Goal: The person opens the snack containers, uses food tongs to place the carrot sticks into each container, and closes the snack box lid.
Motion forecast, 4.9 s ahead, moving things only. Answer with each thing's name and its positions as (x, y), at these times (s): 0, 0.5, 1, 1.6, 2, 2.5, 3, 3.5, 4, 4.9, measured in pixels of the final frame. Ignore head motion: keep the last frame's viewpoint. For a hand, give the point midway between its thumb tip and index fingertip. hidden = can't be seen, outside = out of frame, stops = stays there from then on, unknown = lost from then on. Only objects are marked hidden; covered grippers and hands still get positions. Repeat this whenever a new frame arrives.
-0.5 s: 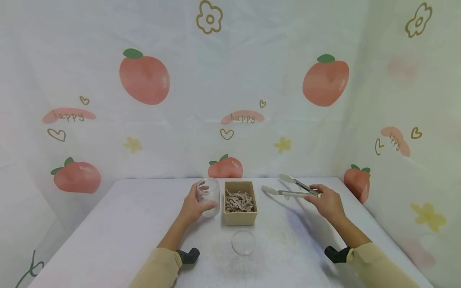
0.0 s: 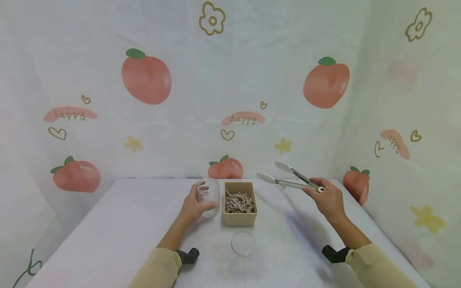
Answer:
metal food tongs with white tips: (292, 179) (286, 182) (278, 192) (275, 191) (270, 188) (261, 186) (257, 186) (261, 188) (261, 186) (260, 190)
right hand: (306, 185) (301, 187) (294, 194) (289, 191) (284, 180) (268, 172) (254, 178) (256, 187) (259, 183) (259, 189)

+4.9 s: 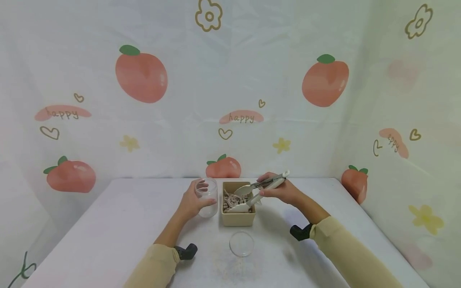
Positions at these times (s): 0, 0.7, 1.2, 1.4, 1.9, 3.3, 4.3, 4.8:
metal food tongs with white tips: (258, 190) (258, 189) (260, 187) (263, 184) (267, 180) (257, 165) (237, 170) (237, 174)
bunch of brownish snack sticks: hidden (237, 202) (237, 199) (238, 196) (238, 189) (220, 168) (203, 173) (203, 177)
right hand: (257, 189) (258, 185) (259, 184) (261, 182) (266, 178) (255, 161) (237, 167) (236, 171)

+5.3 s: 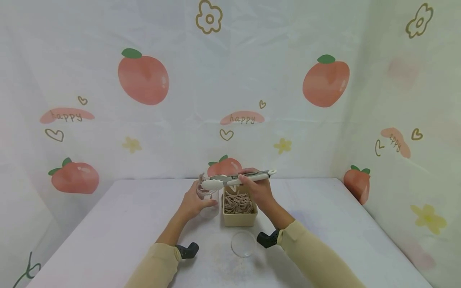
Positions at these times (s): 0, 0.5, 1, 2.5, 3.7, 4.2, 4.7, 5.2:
metal food tongs with white tips: (238, 178) (239, 177) (243, 175) (262, 189) (257, 194) (260, 192) (260, 192) (261, 187)
bunch of brownish snack sticks: (205, 183) (205, 188) (209, 210) stops
right hand: (237, 176) (239, 175) (243, 173) (261, 187) (256, 193) (259, 191) (259, 191) (260, 185)

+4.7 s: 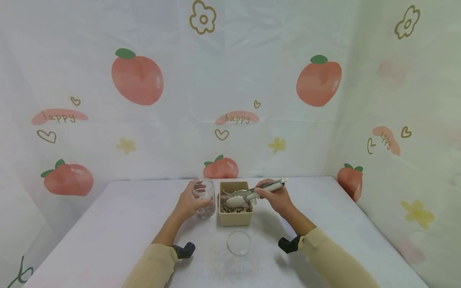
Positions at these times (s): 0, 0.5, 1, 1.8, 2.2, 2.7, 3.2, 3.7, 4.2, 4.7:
metal food tongs with white tips: (256, 190) (257, 186) (259, 180) (261, 174) (260, 179) (262, 178) (264, 174) (265, 170) (259, 165) (240, 161)
bunch of brownish snack sticks: (233, 200) (232, 196) (232, 190) (231, 184) (232, 189) (233, 189) (232, 184) (229, 178) (222, 175) (205, 176)
right hand: (255, 190) (256, 184) (257, 179) (259, 171) (258, 177) (259, 176) (263, 172) (263, 167) (256, 162) (238, 159)

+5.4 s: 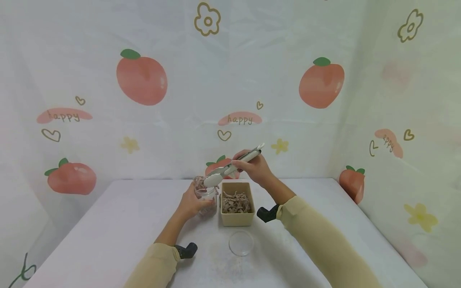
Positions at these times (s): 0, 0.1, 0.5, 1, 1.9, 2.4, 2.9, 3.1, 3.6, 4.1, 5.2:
metal food tongs with white tips: (233, 166) (232, 166) (231, 169) (230, 169) (232, 167) (238, 163) (254, 167) (259, 171) (266, 177) (263, 184) (257, 186)
bunch of brownish snack sticks: (202, 183) (202, 184) (202, 186) (202, 187) (207, 207) hidden hidden hidden hidden hidden hidden
right hand: (230, 163) (230, 164) (228, 166) (226, 167) (230, 164) (237, 161) (253, 164) (258, 168) (265, 175) (262, 181) (255, 186)

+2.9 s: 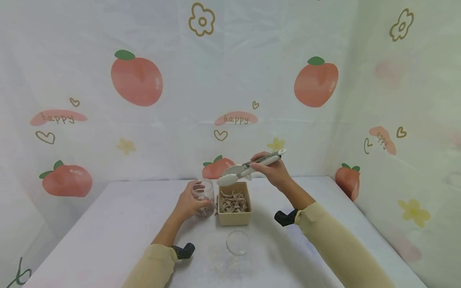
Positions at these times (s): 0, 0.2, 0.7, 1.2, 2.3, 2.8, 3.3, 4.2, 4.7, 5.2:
metal food tongs with white tips: (250, 166) (255, 170) (262, 176) (260, 183) (253, 186) (258, 179) (259, 170) (239, 159) (228, 161) (226, 164)
bunch of brownish snack sticks: hidden hidden hidden hidden (236, 201) (235, 193) (233, 183) (209, 177) (203, 182) (203, 191)
right hand: (249, 164) (254, 167) (261, 174) (258, 180) (251, 185) (256, 177) (257, 168) (238, 156) (225, 157) (222, 162)

